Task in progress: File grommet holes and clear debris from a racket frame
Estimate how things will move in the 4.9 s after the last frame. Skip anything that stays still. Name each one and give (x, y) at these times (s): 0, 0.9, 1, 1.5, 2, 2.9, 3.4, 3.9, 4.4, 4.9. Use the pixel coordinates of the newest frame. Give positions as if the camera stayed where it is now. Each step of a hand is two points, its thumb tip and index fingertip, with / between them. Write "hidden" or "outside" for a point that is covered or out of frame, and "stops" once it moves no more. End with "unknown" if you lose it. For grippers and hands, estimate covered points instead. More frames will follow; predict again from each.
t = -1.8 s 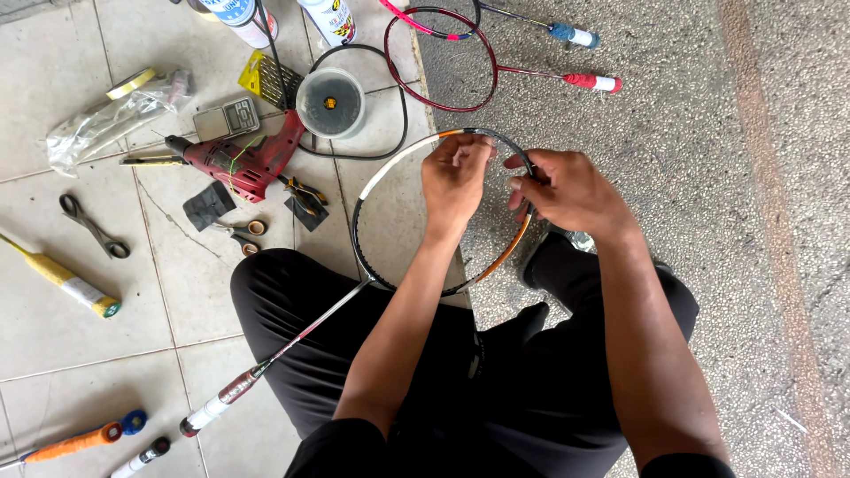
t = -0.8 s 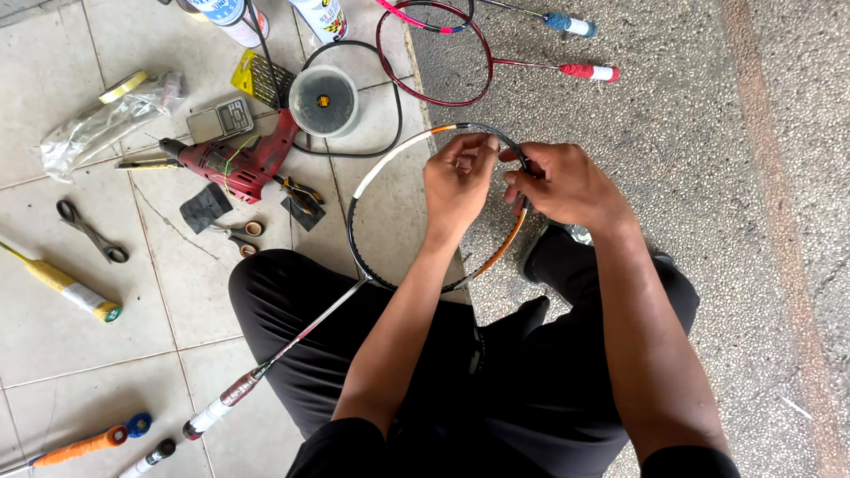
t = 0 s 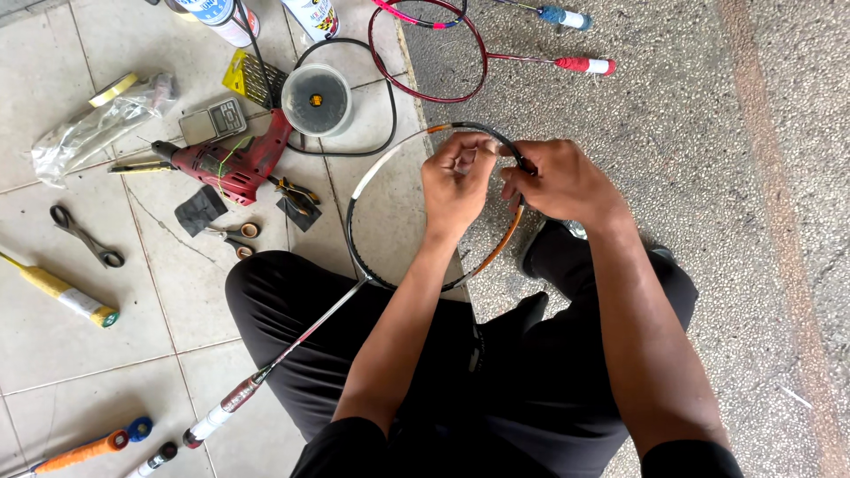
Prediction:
left hand: (493, 142)/(498, 143) (489, 141)/(491, 145) (489, 142)/(492, 146) (479, 144)/(491, 157) (494, 148)/(500, 139) (469, 131)/(485, 147) (500, 126)/(492, 124) (458, 116)/(483, 124) (488, 123)/(491, 114) (458, 116)/(483, 104)
right hand: (508, 169)/(493, 151) (506, 165)/(493, 143) (506, 166)/(494, 149) (506, 165)/(498, 161) (509, 165)/(514, 182) (510, 165)/(499, 158) (508, 168)/(499, 160) (511, 168)/(500, 145) (512, 165)/(503, 138) (513, 150)/(511, 126)

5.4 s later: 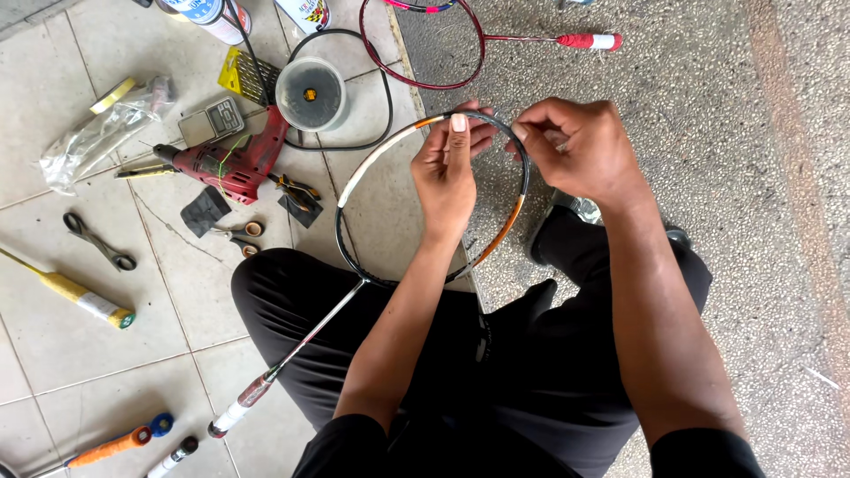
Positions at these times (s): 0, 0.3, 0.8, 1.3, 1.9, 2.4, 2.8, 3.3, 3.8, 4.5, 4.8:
left hand: (458, 117)/(481, 108) (456, 120)/(478, 113) (452, 122)/(477, 116) (446, 124)/(471, 131) (461, 129)/(479, 137) (456, 131)/(475, 136) (458, 130)/(477, 132) (472, 138)/(486, 127) stops
right hand: (519, 130)/(512, 129) (521, 132)/(512, 130) (523, 128)/(513, 129) (523, 120)/(526, 133) (515, 134)/(519, 137) (537, 117)/(536, 129) (512, 130)/(510, 114) (492, 132)/(493, 125) (488, 129)/(493, 128) (488, 132)/(495, 133) (493, 135)/(490, 130)

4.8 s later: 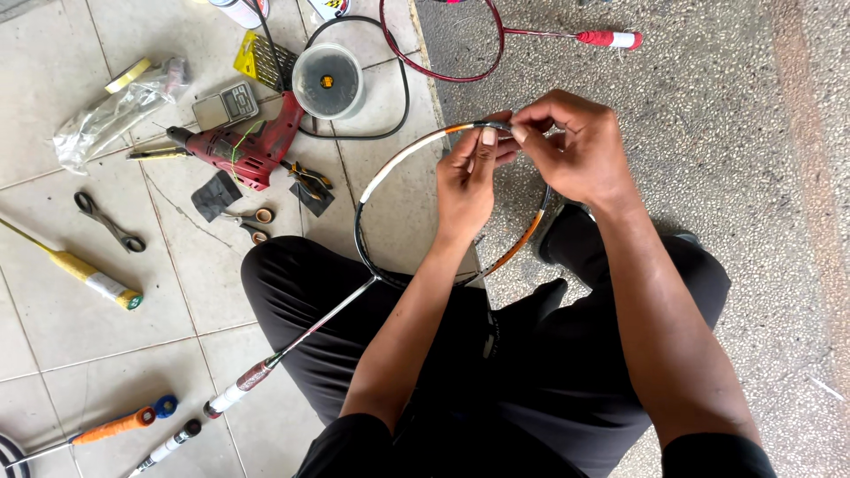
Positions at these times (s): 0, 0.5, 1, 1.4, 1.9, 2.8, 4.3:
left hand: (492, 132)/(507, 116) (500, 140)/(517, 122) (508, 133)/(518, 122) (497, 124)/(510, 112) (530, 147)/(536, 137) (511, 144)/(512, 130) (501, 116)/(507, 128)
right hand: (517, 127)/(514, 123) (508, 127)/(514, 127) (576, 86)/(573, 94) (625, 110)/(634, 68) (567, 431)/outside (753, 278)/(766, 273) (538, 148)/(533, 128)

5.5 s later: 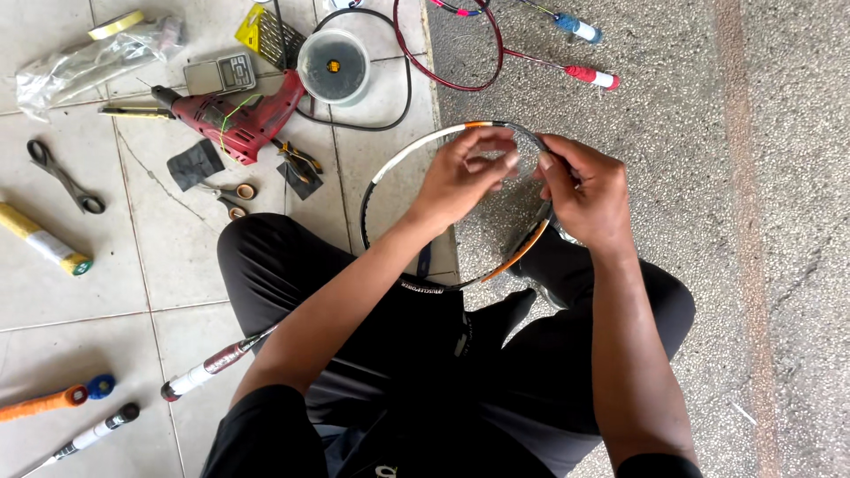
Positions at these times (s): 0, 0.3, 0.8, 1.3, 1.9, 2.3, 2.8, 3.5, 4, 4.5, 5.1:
black, white and orange badminton racket frame: (375, 271) (366, 266) (363, 267) (375, 263) (365, 264) (360, 256) (362, 254) (367, 249) (328, 204) (329, 70) (601, 187)
flat metal file with blue handle: (426, 250) (426, 250) (426, 250) (426, 250) (426, 250) (426, 250) (426, 250) (426, 250) (433, 215) (456, 170) hidden
left hand: (509, 163)/(509, 137) (509, 126)/(507, 128) (498, 119)/(503, 130) (539, 221)/(537, 194) (477, 144)/(494, 161) (462, 89)/(452, 104) (503, 130)/(479, 131) (530, 217)/(529, 211) (451, 128)/(431, 150) outside unknown
right hand: (546, 155)/(538, 135) (562, 151)/(539, 137) (553, 184)/(543, 141) (556, 141)/(544, 145) (580, 124)/(590, 157) (552, 168)/(546, 141) (559, 151)/(553, 148) (546, 151)/(538, 136) (411, 239)/(450, 251) (462, 200)/(464, 212) outside

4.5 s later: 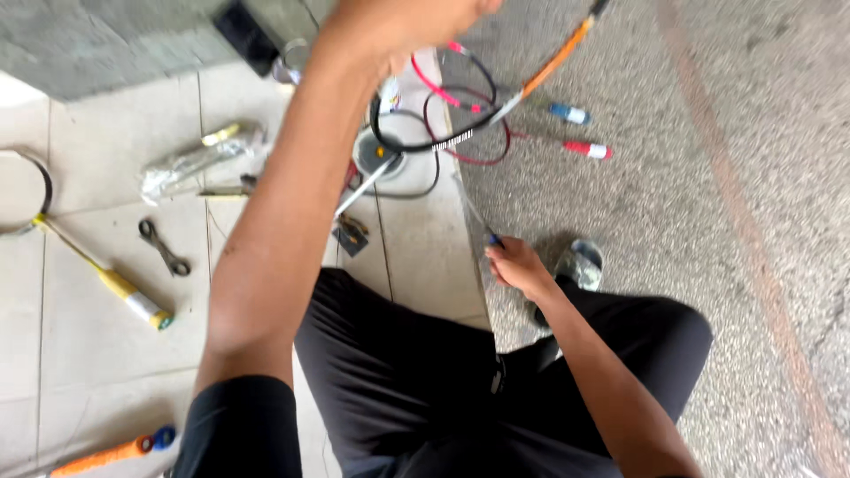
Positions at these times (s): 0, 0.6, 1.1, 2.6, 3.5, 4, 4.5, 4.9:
black, white and orange badminton racket frame: (398, 151) (558, 170) (549, 242) (544, 272) (551, 277) stops
flat metal file with blue handle: (481, 223) outside (665, 292) (624, 331) (603, 307) (567, 299) (578, 338) (609, 385)
left hand: outside/(500, 15) outside (558, 252)/(539, 266) (554, 308)/(517, 315) (558, 318)/(534, 331) (560, 321)/(539, 335) stops
right hand: (486, 250)/(489, 261) outside/(810, 216) (664, 361)/(645, 355) (616, 386)/(627, 349) (603, 363)/(606, 331) (580, 349)/(574, 314) (580, 383)/(578, 351) (611, 433)/(611, 395)

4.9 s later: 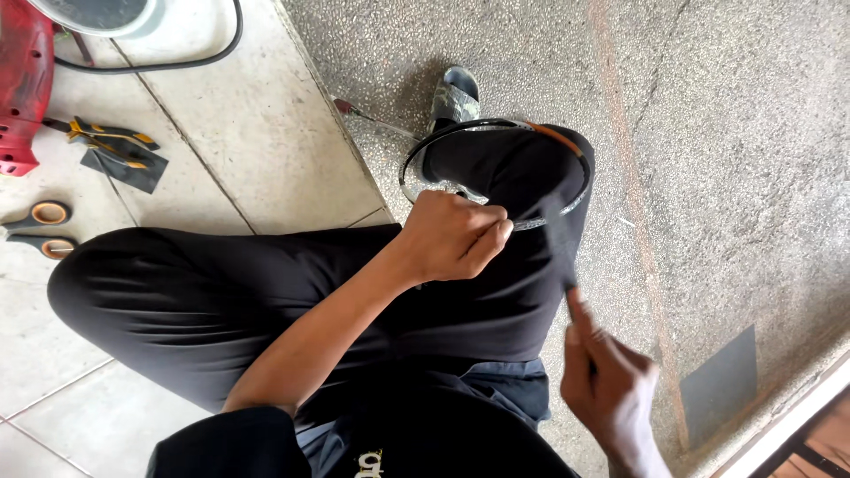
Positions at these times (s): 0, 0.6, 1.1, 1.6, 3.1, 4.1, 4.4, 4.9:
flat metal file with blue handle: (568, 279) (574, 281) (615, 206) (564, 304) (566, 306) (570, 188) (538, 290) (603, 249)
left hand: (504, 222)/(479, 244) (505, 215)/(462, 240) (506, 222)/(458, 246) (504, 227)/(464, 250) (515, 227)/(483, 245) (508, 224)/(472, 253) (519, 227)/(469, 255) (508, 223)/(480, 245)
right hand: (574, 323)/(572, 289) (577, 326)/(572, 288) (604, 278)/(603, 227) (564, 341)/(566, 310) (562, 337)/(569, 311) (561, 250)/(565, 203) (546, 324)/(542, 291) (587, 299)/(604, 264)

